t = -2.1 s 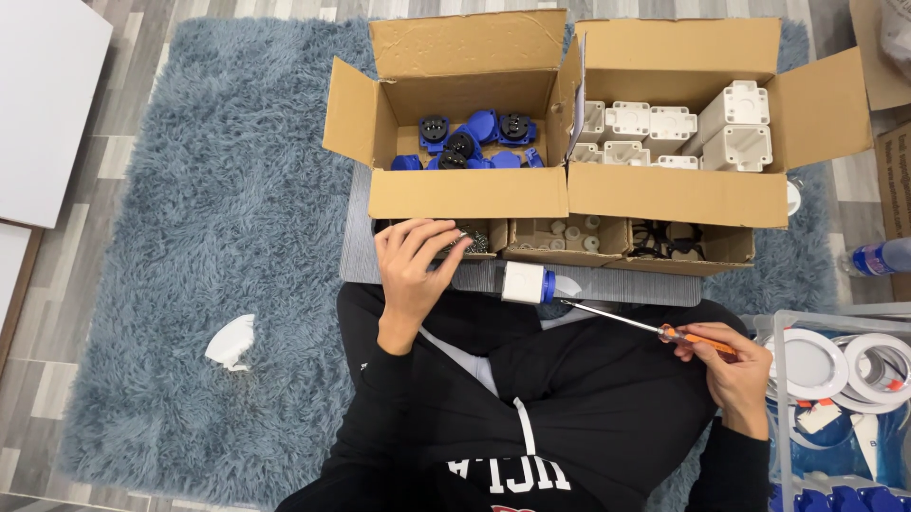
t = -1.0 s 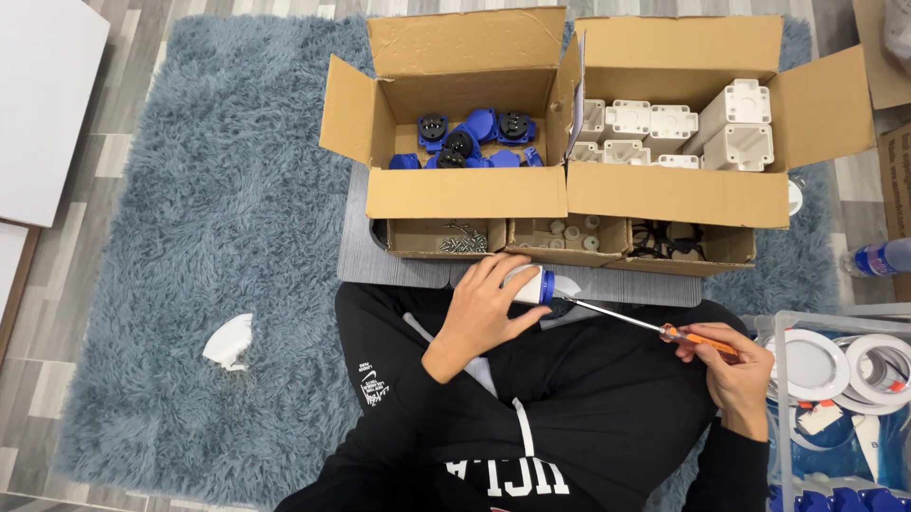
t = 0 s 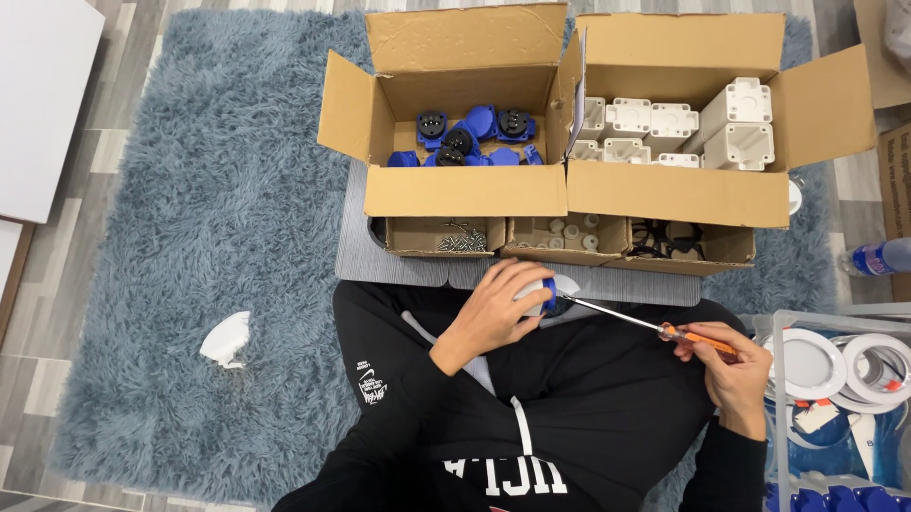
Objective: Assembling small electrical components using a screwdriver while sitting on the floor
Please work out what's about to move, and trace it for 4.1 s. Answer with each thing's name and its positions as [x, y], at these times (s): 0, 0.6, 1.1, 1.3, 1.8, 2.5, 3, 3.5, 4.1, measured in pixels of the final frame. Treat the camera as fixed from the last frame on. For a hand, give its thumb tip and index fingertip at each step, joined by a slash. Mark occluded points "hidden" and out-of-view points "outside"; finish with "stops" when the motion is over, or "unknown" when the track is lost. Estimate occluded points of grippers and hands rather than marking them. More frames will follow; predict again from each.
right hand: [694, 339]/[690, 327] [691, 339]/[689, 326] [684, 335]/[681, 326] [683, 335]/[680, 327] [678, 335]/[675, 326] [681, 316]/[664, 331] [674, 343]/[674, 315] [681, 332]/[679, 322] [680, 335]/[679, 323]

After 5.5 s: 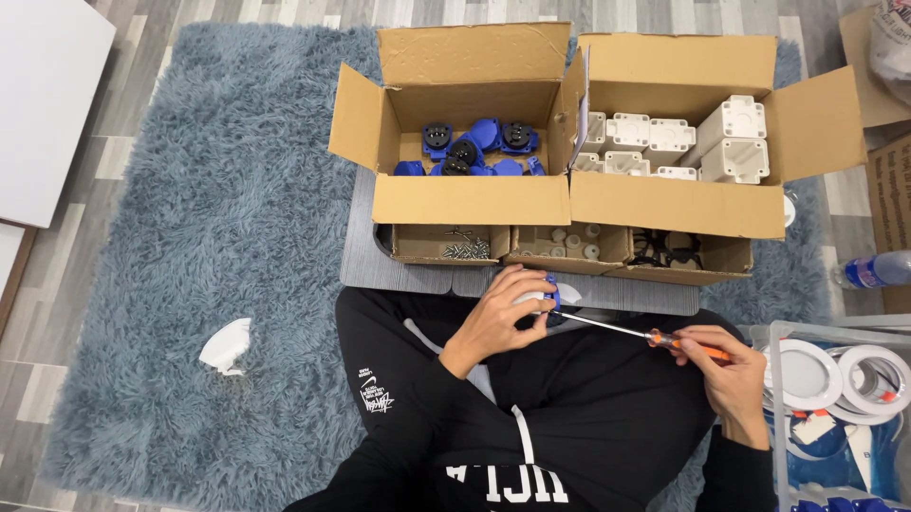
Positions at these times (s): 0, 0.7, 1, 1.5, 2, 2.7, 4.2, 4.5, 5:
orange-handled screwdriver: [652, 337] [655, 338] [659, 341] [645, 355] [615, 341] hidden hidden hidden [583, 354]
white plastic socket housing: [530, 296] [528, 283] [528, 278] [535, 296] stops
blue and black socket insert: [554, 293] [550, 285] [551, 286] [548, 296] [548, 296] [545, 292] [565, 369] [560, 371] [546, 362]
left hand: [547, 313]/[552, 308] [551, 313]/[555, 302] [556, 316]/[560, 308] [491, 275]/[486, 268] [453, 244]/[435, 246] [536, 324]/[562, 288] [580, 399]/[571, 370] [572, 401]/[562, 370] [559, 391]/[540, 359]
right hand: [684, 341]/[683, 339] [690, 348]/[691, 345] [695, 350]/[697, 346] [673, 356]/[675, 355] [624, 347]/[626, 345] [575, 359]/[567, 352] [595, 357]/[587, 342] [584, 358]/[575, 349] [612, 349]/[607, 354]

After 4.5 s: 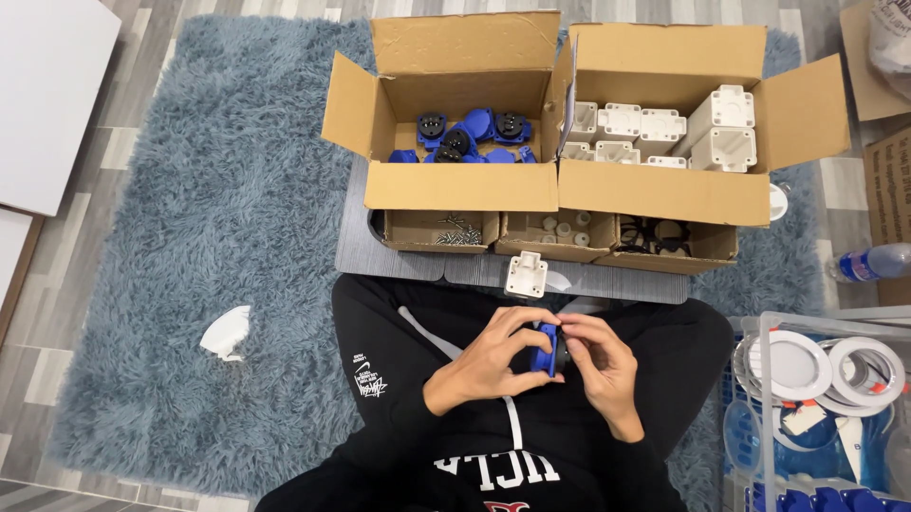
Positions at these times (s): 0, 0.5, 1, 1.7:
blue and black socket insert: [547, 350] [533, 340] [507, 335] [484, 324]
left hand: [558, 380]/[549, 349] [546, 369]/[527, 337] [521, 362]/[502, 328] [478, 332]/[486, 307]
right hand: [572, 339]/[563, 330] [600, 331]/[595, 335] [691, 258]/[693, 255] [558, 355]/[562, 330]

